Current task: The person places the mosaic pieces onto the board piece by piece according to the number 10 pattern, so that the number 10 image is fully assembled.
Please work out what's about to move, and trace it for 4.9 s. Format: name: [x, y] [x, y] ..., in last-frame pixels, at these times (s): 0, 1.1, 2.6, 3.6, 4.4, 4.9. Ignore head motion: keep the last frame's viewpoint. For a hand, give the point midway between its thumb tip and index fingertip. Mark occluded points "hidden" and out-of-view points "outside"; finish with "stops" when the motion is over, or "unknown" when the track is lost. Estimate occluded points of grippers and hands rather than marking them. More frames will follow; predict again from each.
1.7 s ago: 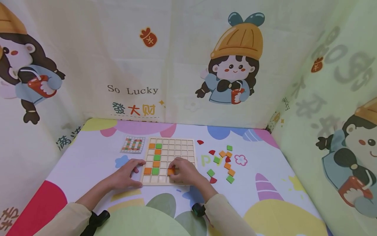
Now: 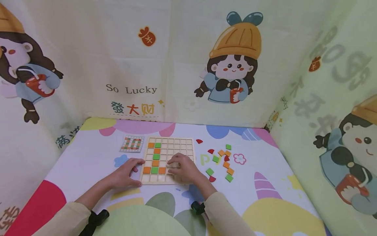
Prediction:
red quarter-circle tile: [212, 179] hidden [212, 181] [190, 173] [176, 171] [171, 169]
right hand: [166, 170] [199, 175] [210, 183] [188, 176] [173, 175] [168, 172]

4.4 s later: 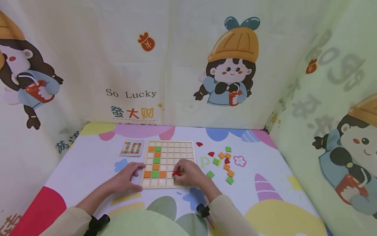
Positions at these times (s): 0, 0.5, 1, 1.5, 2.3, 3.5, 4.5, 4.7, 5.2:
red quarter-circle tile: [211, 154] [211, 154] [211, 154] [211, 154] [211, 154] [211, 153] [207, 156] [204, 159] [193, 165]
right hand: [173, 178] [168, 175] [171, 174] [168, 177] [180, 170] [211, 155] [208, 159] [204, 162] [193, 168]

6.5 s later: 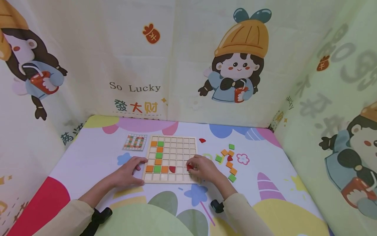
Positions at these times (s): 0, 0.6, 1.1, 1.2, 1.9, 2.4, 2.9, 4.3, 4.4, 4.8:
right hand: [186, 170] [187, 168] [185, 171] [185, 171] [183, 172] [183, 170] [196, 156] [202, 144] [202, 144] [197, 144]

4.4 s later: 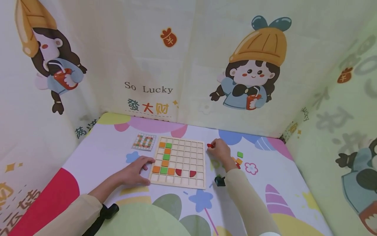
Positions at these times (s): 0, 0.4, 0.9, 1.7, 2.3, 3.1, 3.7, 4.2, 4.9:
red quarter-circle tile: [210, 146] [206, 146] [197, 149] [194, 148] stops
right hand: [210, 148] [205, 149] [197, 152] [192, 150] [202, 149] [222, 158] [236, 165] [238, 167] [238, 170]

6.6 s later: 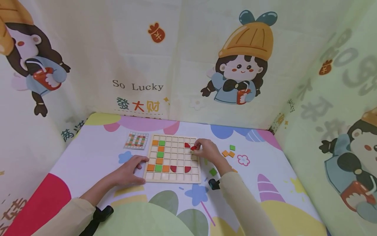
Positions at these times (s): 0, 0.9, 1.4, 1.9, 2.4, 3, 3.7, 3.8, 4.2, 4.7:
red quarter-circle tile: [194, 148] [178, 144] stops
right hand: [194, 151] [178, 146] [174, 145] [174, 146] [173, 161] [172, 170] [186, 166] [190, 167] [206, 169] [216, 175]

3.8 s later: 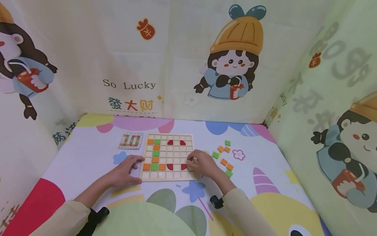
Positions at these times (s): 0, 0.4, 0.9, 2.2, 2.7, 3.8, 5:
green square tile: hidden hidden [210, 167] [194, 161] [186, 160] stops
right hand: [186, 164] [201, 166] [212, 171] [194, 163] [186, 162] [192, 162] [224, 165]

